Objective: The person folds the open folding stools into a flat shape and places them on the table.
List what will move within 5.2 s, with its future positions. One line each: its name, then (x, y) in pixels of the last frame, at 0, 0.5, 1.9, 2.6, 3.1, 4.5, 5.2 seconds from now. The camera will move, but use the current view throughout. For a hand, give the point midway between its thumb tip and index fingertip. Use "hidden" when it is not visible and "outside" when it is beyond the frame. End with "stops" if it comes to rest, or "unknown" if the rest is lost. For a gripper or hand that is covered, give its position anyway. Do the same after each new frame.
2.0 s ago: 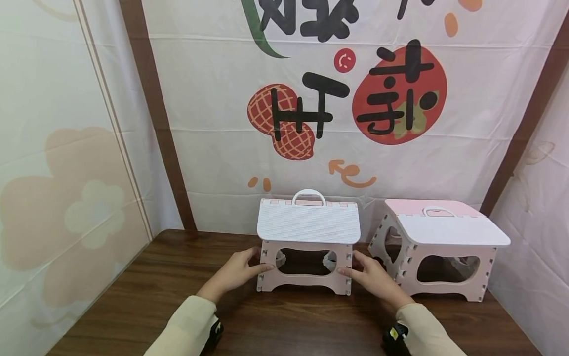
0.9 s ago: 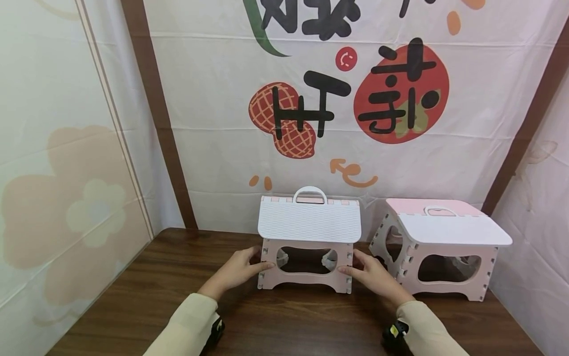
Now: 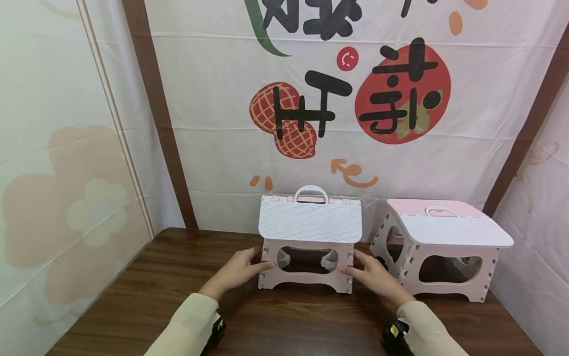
left hand: (261, 258) (261, 257) (261, 252) (256, 241) (254, 236) stops
right hand: (329, 257) (329, 256) (331, 257) (336, 250) (338, 244) (337, 241) (336, 239)

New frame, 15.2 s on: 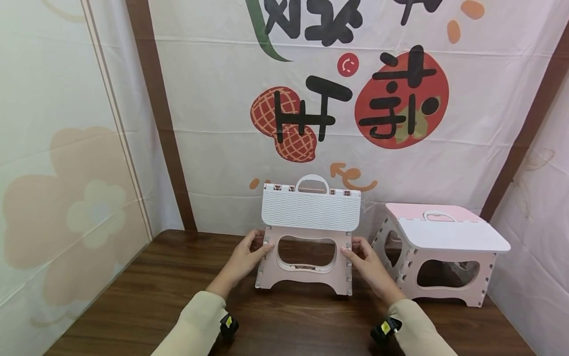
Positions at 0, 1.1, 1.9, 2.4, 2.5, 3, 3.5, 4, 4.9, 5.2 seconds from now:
pink and white folding stool: (309, 232) (308, 234) (307, 237) (306, 240) (306, 240) (307, 244) (306, 245) (305, 246) (294, 248) (289, 247)
left hand: (260, 239) (260, 245) (259, 249) (258, 251) (259, 252) (258, 254) (258, 254) (253, 257) (240, 262) (236, 261)
right hand: (332, 245) (332, 252) (331, 256) (331, 257) (331, 258) (332, 261) (332, 266) (331, 270) (322, 274) (317, 273)

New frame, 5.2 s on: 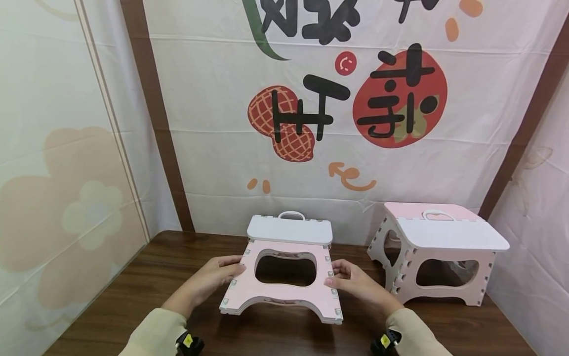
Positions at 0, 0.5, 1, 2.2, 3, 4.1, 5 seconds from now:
pink and white folding stool: (287, 248) (275, 248) (262, 250) (236, 250) (218, 255) (191, 264) (182, 270)
left hand: (233, 262) (221, 262) (207, 263) (182, 261) (164, 264) (132, 272) unknown
right hand: (315, 274) (302, 275) (289, 275) (262, 273) (246, 279) (216, 292) (206, 298)

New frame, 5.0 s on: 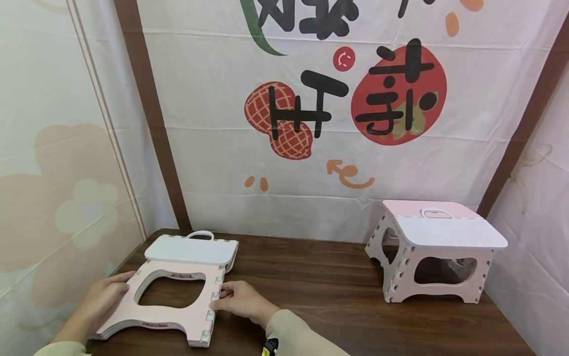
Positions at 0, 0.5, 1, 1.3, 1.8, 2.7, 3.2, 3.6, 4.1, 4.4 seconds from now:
right hand: (203, 297) (201, 295) (202, 294) (203, 294) (204, 289) (222, 280) (242, 274) (252, 272) (268, 270) (274, 269)

